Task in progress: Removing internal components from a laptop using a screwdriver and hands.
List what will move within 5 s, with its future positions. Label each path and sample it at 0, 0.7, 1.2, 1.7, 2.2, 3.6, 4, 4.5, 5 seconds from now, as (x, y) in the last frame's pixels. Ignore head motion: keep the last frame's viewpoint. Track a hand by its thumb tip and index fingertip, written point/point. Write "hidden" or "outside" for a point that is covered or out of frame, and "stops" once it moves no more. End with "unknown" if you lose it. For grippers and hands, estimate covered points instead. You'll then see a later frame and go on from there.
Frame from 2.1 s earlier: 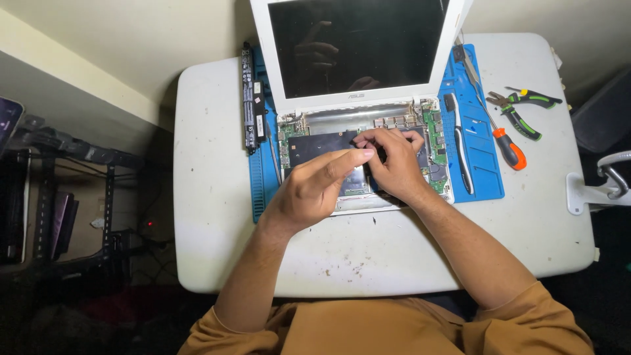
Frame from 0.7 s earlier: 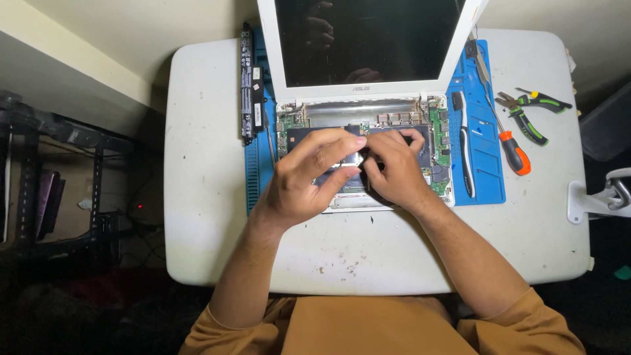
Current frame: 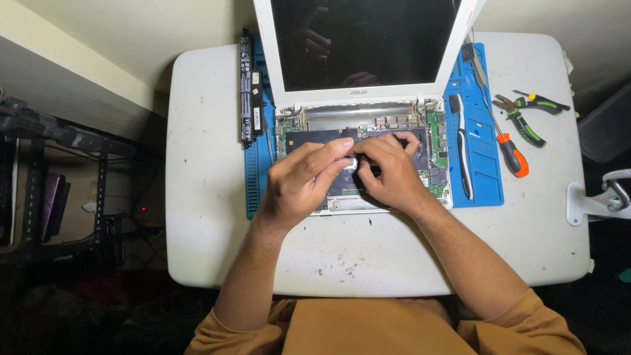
precision screwdriver with black and blue handle: hidden (274, 141) (289, 146) (296, 146) (306, 175) hidden hidden hidden hidden
left hand: (348, 161)/(350, 139) (268, 130)/(219, 116) (287, 131)/(242, 119) (305, 136)/(258, 120) (304, 172)/(288, 150) (337, 193)/(331, 177) (336, 190)/(334, 178) (339, 188)/(335, 173) (339, 190)/(331, 171)
right hand: (361, 160)/(351, 156) (344, 169)/(349, 160) (348, 165)/(350, 165) (341, 171)/(341, 169) (381, 136)/(374, 131) (373, 138)/(370, 138) (368, 140)/(370, 135) (374, 134)/(374, 131) (363, 150)/(364, 135)

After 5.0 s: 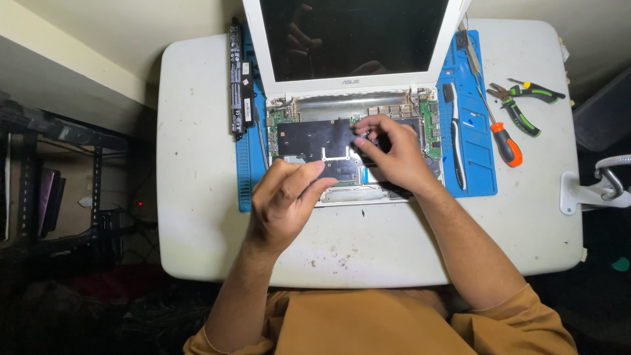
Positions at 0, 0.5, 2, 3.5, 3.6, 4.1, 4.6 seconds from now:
precision screwdriver with black and blue handle: hidden hidden hidden (266, 148) (267, 147) (288, 152) (306, 152)
left hand: (329, 181)/(320, 161) (327, 179)/(319, 158) (330, 187)/(326, 163) (264, 142)/(209, 129) (265, 142)/(211, 128) (292, 146)/(242, 129) (307, 152)/(269, 122)
right hand: (355, 141)/(356, 126) (350, 173)/(349, 143) (352, 156)/(350, 144) (342, 170)/(345, 164) (342, 167)/(345, 165) (341, 167)/(342, 166) (374, 127)/(369, 122)

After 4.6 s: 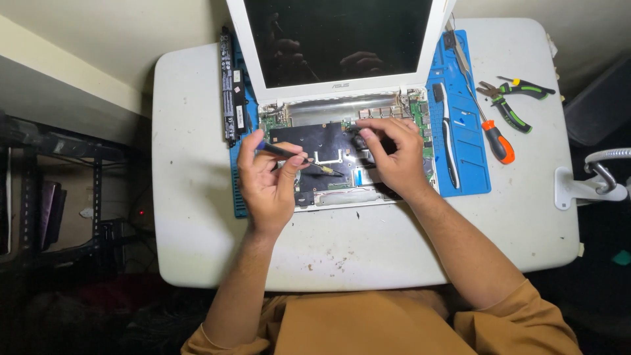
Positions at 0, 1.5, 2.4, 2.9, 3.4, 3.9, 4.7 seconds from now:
left hand: (296, 157)/(258, 129) (350, 178)/(372, 174) (358, 179)/(367, 168) (351, 178)/(360, 167) (362, 179)/(377, 170) (362, 173)/(386, 169) (364, 169)/(367, 148)

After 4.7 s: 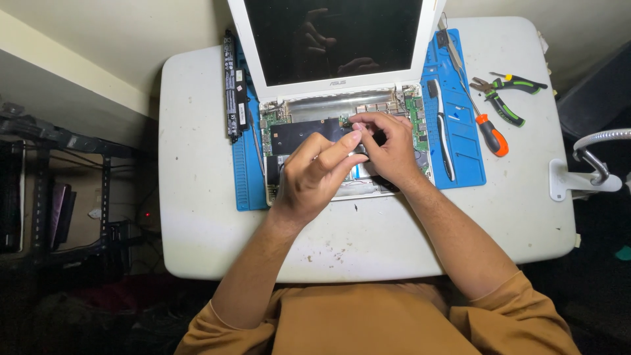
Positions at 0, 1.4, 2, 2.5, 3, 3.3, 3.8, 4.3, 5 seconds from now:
precision screwdriver with black and blue handle: hidden hidden hidden hidden hidden hidden (288, 128) (264, 130) (260, 129)
left hand: (357, 157)/(359, 134) (351, 155)/(348, 130) (355, 155)/(356, 136) (354, 157)/(372, 153) (341, 155)/(364, 142) (351, 154)/(368, 137) (294, 122)/(260, 93) (252, 120)/(212, 105) (247, 121)/(208, 108)
right hand: (356, 126)/(350, 121) (355, 156)/(344, 142) (361, 171)/(350, 162) (349, 176)/(349, 166) (344, 176)/(351, 160) (348, 184)/(348, 161) (341, 186)/(340, 160) (342, 174)/(346, 170) (341, 159)/(342, 156)

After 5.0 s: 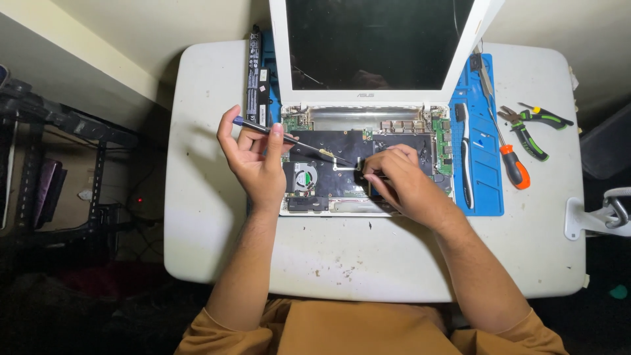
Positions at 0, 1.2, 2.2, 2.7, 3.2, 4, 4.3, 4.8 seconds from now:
precision screwdriver with black and blue handle: (286, 138) (244, 127) (248, 118) (269, 114) (279, 109) (269, 103) (278, 127) hidden
left hand: (274, 128)/(234, 110) (242, 124)/(202, 101) (242, 116)/(222, 93) (269, 115)/(262, 89) (286, 110)/(281, 84) (280, 101)/(269, 72) (249, 105)/(269, 108) (256, 107)/(250, 127)
right hand: (365, 177)/(366, 174) (348, 178)/(350, 158) (342, 186)/(343, 162) stops

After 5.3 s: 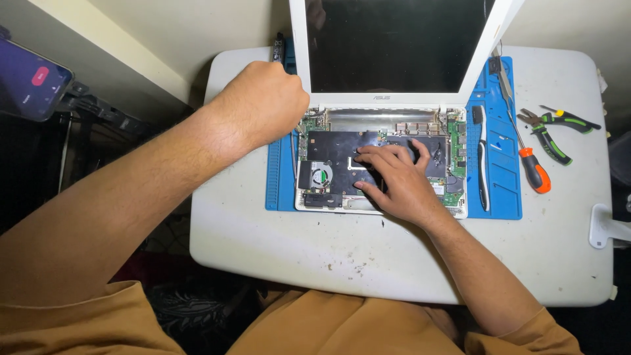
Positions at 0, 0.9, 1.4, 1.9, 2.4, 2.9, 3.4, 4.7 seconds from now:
precision screwdriver with black and blue handle: hidden hidden hidden (286, 134) (311, 152) (320, 160) (324, 163) (257, 143)
left hand: (267, 99)/(269, 120) (270, 94)/(275, 115) (263, 95)/(266, 117) (275, 112)/(249, 145) (296, 138)/(281, 166) (318, 149)/(306, 171) (321, 153)/(308, 173) (243, 135)/(248, 139)
right hand: (356, 185)/(356, 160) (357, 185)/(357, 161) (357, 186)/(357, 161) (363, 174)/(365, 155) (374, 160)/(375, 159) (369, 162)/(367, 159) (364, 165)/(365, 155) (356, 175)/(361, 152)

